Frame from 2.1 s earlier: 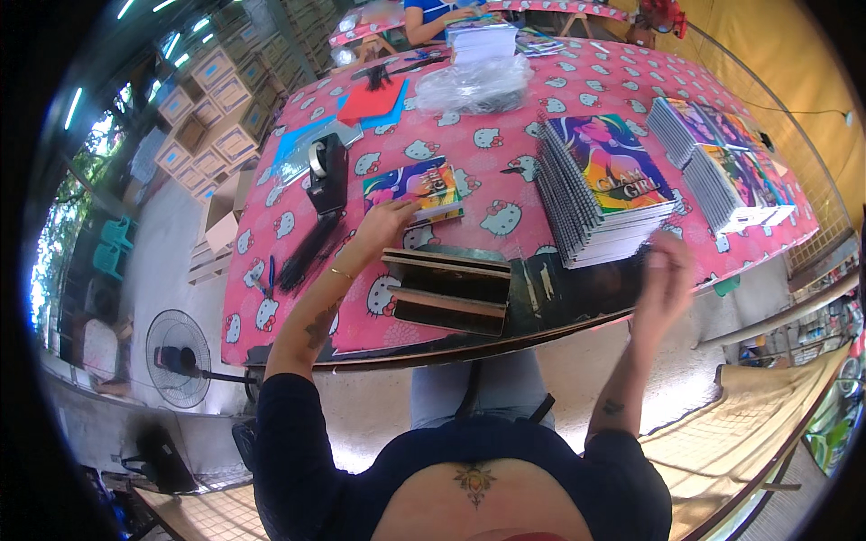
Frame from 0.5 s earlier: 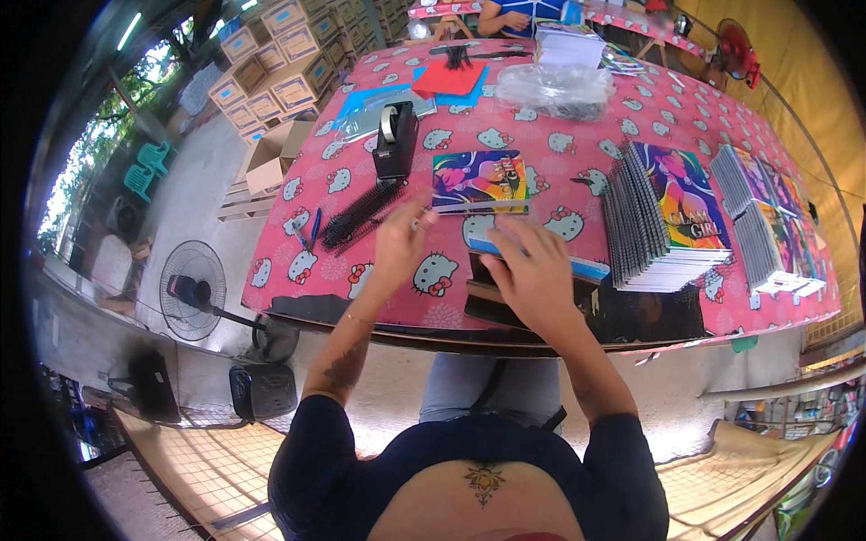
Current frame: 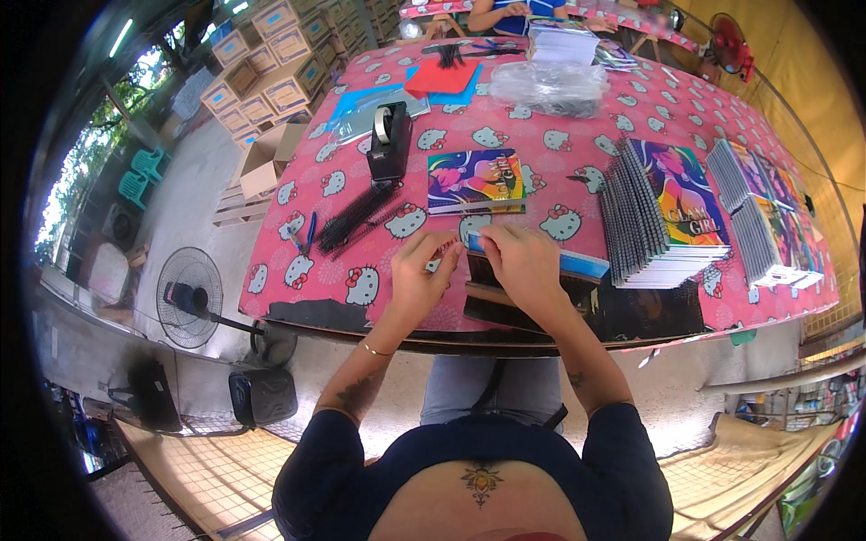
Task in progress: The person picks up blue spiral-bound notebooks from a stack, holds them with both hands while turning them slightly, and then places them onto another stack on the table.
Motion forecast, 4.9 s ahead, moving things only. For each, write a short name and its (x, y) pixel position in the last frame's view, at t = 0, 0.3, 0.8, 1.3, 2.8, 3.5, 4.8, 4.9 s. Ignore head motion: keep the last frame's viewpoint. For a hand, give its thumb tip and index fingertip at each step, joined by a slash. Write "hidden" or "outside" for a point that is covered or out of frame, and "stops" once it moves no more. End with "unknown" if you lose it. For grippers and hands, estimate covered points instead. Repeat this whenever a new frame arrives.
colorful notebook with blue back cover: (539, 261) (537, 259) (538, 260) (543, 260) (531, 268) (501, 259) stops
thin black spiral coil: (413, 245) (413, 245) (417, 242) (430, 234) (475, 256) (488, 250) (496, 246) (497, 246)
left hand: (457, 248)/(455, 233) (458, 251)/(454, 241) (464, 244)/(467, 229) (484, 235)/(476, 204) (513, 306)/(516, 255) (516, 312)/(529, 258) (532, 265)/(538, 255) (528, 263)/(537, 253)
right hand: (484, 242)/(487, 234) (483, 242)/(488, 237) (481, 251)/(487, 245) (502, 247)/(500, 236) (568, 275)/(585, 228) (541, 274)/(539, 264) (550, 255)/(559, 249) (552, 255)/(561, 249)

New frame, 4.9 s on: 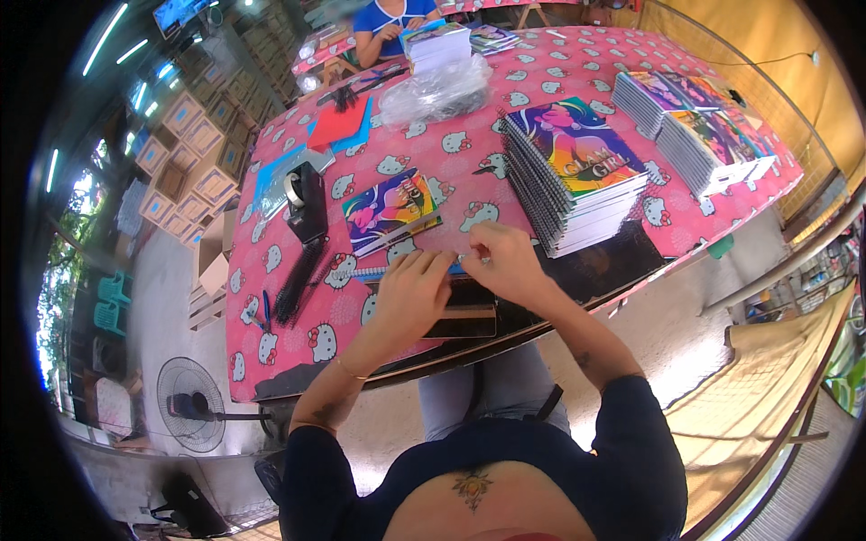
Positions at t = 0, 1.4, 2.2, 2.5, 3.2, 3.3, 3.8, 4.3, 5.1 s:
colorful notebook with blue back cover: (421, 272) (576, 145) stops
colorful notebook with blue back cover: (388, 210) (388, 207) (470, 247) (435, 273) (456, 268) (461, 265) stops
thin black spiral coil: (419, 265) (537, 156) stops
thin black spiral coil: hidden hidden hidden hidden (314, 281) (341, 291) (347, 291) (351, 279) (346, 278)
left hand: (446, 271)/(450, 259) (394, 241)/(396, 222) (434, 242)/(447, 221) (385, 278)/(376, 249) (341, 266)/(334, 254) (369, 280)/(365, 266) (378, 278)/(372, 268) (396, 270)/(385, 260) (378, 270)/(377, 262)
right hand: (467, 255)/(474, 246) (534, 221)/(536, 192) (480, 278)/(484, 252) (464, 280)/(474, 244) (429, 280)/(424, 250) (404, 280)/(398, 260) (399, 273)/(399, 264) (421, 263)/(421, 258) (394, 271)/(398, 259)

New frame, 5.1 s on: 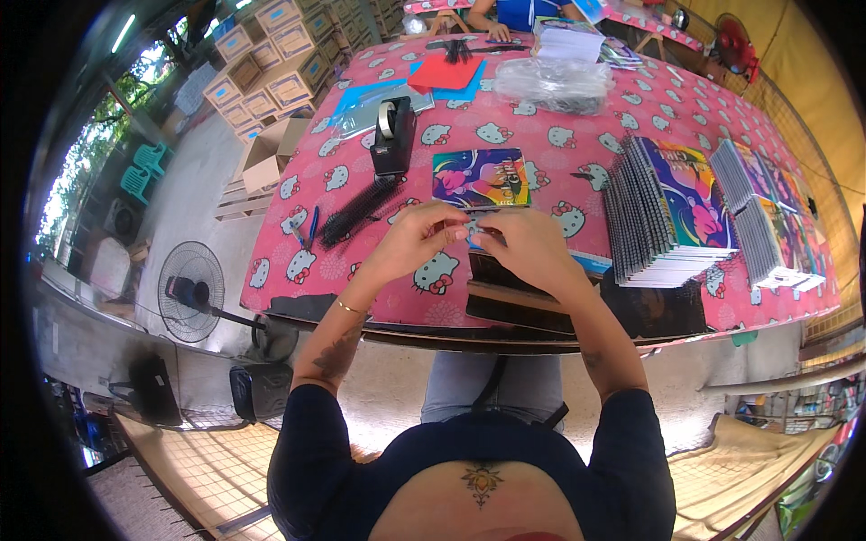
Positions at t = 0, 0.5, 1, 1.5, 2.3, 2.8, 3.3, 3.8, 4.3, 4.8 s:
colorful notebook with blue back cover: (539, 254) (539, 254) (543, 258) (542, 262) (532, 262) (524, 259) (520, 259) (513, 259) (511, 257) (506, 254)
thin black spiral coil: (426, 227) (425, 226) (434, 234) (475, 239) (493, 248) (474, 243) (456, 243) (481, 243) (493, 243) (504, 243)
left hand: (463, 232)/(463, 224) (467, 236)/(465, 226) (503, 283)/(480, 233) (512, 306)/(504, 252) (516, 309)/(520, 255) (530, 279)/(522, 230) (506, 279)/(500, 245) (513, 314)/(500, 259) (520, 304)/(521, 246) (540, 291)/(540, 232)
right hand: (481, 239)/(487, 230) (492, 246)/(496, 228) (509, 246)/(510, 238) (542, 262)/(541, 244) (565, 272)/(583, 224) (556, 265)/(565, 254) (547, 272)/(547, 259) (545, 269)/(548, 260) (541, 268)/(546, 259) (550, 273)/(548, 267)

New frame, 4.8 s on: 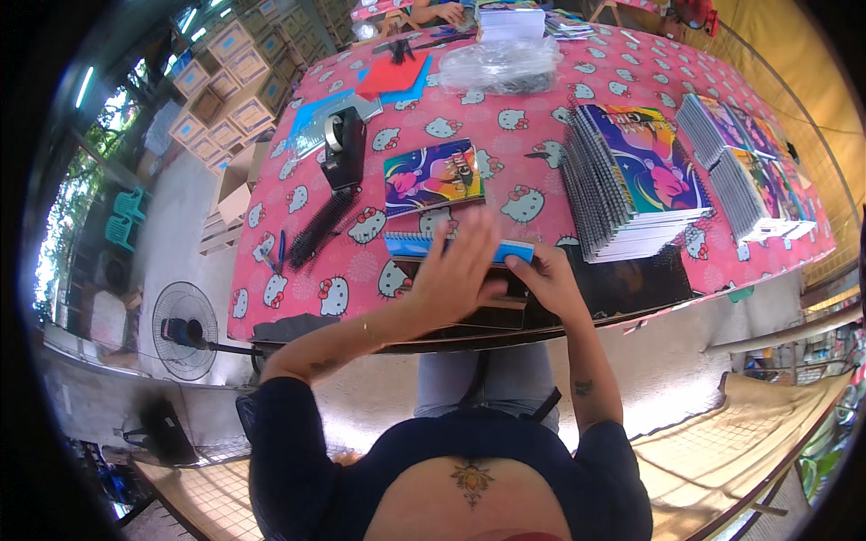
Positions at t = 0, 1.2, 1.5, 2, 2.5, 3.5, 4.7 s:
colorful notebook with blue back cover: (460, 250) (454, 252) (454, 251) (652, 151) stops
colorful notebook with blue back cover: (433, 177) (433, 177) (433, 177) (433, 177) (436, 175) (509, 238) (474, 251)
thin black spiral coil: (453, 239) (453, 244) (454, 244) (612, 148) (611, 155) stops
left hand: (502, 282)/(489, 223) (508, 253)/(504, 242) (492, 262)/(497, 240) (605, 173)/(633, 171) (456, 194)/(465, 170) (476, 235)/(489, 210) (369, 249)/(368, 236)
right hand: (509, 262)/(507, 256) (530, 249)/(526, 240) (520, 244)/(532, 241) (689, 208)/(703, 186) (745, 271)/(753, 257) (529, 255)/(531, 236) (505, 248)/(520, 215)

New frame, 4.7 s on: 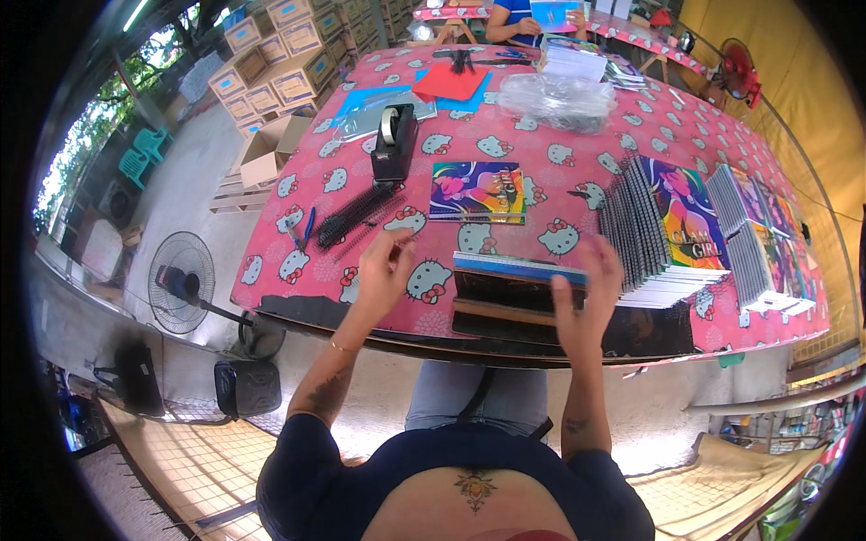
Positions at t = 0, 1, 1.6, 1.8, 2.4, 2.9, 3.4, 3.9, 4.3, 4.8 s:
colorful notebook with blue back cover: (521, 270) (530, 271) (531, 269) (532, 269) (539, 274) (536, 273) (531, 271) (521, 272) (500, 274) (502, 270)
thin black spiral coil: (375, 248) (413, 254) (404, 250) (424, 241) (440, 243) (456, 245) (481, 250) (500, 260) (494, 262) (505, 261)
left hand: (412, 245)/(413, 232) (453, 258)/(449, 248) (464, 267)/(466, 240) (486, 270)/(469, 224) (492, 269)/(470, 216) (509, 287)/(495, 231) (515, 283)/(507, 226) (528, 299)/(530, 241) (528, 315)/(535, 256) (544, 329)/(552, 269)
right hand: (549, 274)/(572, 246) (473, 261)/(480, 257) (494, 261)/(495, 256) (490, 259)/(494, 256) (517, 275)/(514, 262) (529, 278)/(528, 263) (536, 284)/(546, 239) (551, 282)/(571, 250) (546, 291)/(545, 277) (551, 291)/(548, 281)

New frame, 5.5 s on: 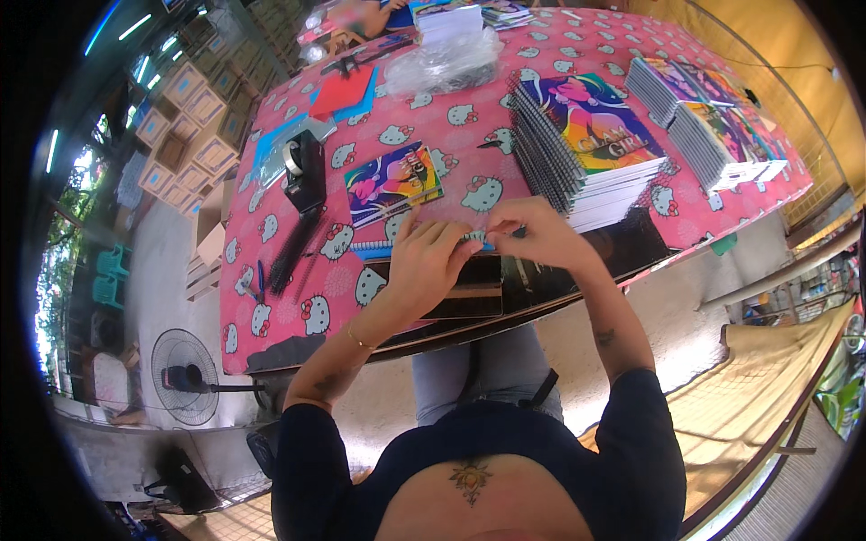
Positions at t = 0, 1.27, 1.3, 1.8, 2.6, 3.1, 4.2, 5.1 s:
colorful notebook with blue back cover: (424, 248) (605, 121) (603, 120) (594, 117) stops
colorful notebook with blue back cover: (392, 183) (392, 183) (392, 183) (392, 184) (453, 203) (443, 246) (454, 243) (456, 241)
thin black spiral coil: (422, 239) (564, 127) stops
thin black spiral coil: hidden hidden hidden hidden hidden hidden (341, 271) (361, 255)
left hand: (473, 244)/(467, 232) (474, 96)/(468, 68) (449, 124)/(446, 96) (394, 232)/(394, 202) (406, 178)/(413, 163) (416, 259)/(410, 224) (376, 262)/(374, 250) (424, 261)/(383, 220)
right hand: (492, 237)/(493, 227) (573, 169)/(576, 140) (573, 169)/(574, 139) (508, 229)/(500, 203) (508, 231)/(511, 212) (483, 257)/(495, 212) (398, 249)/(398, 240) (418, 244)/(415, 234)

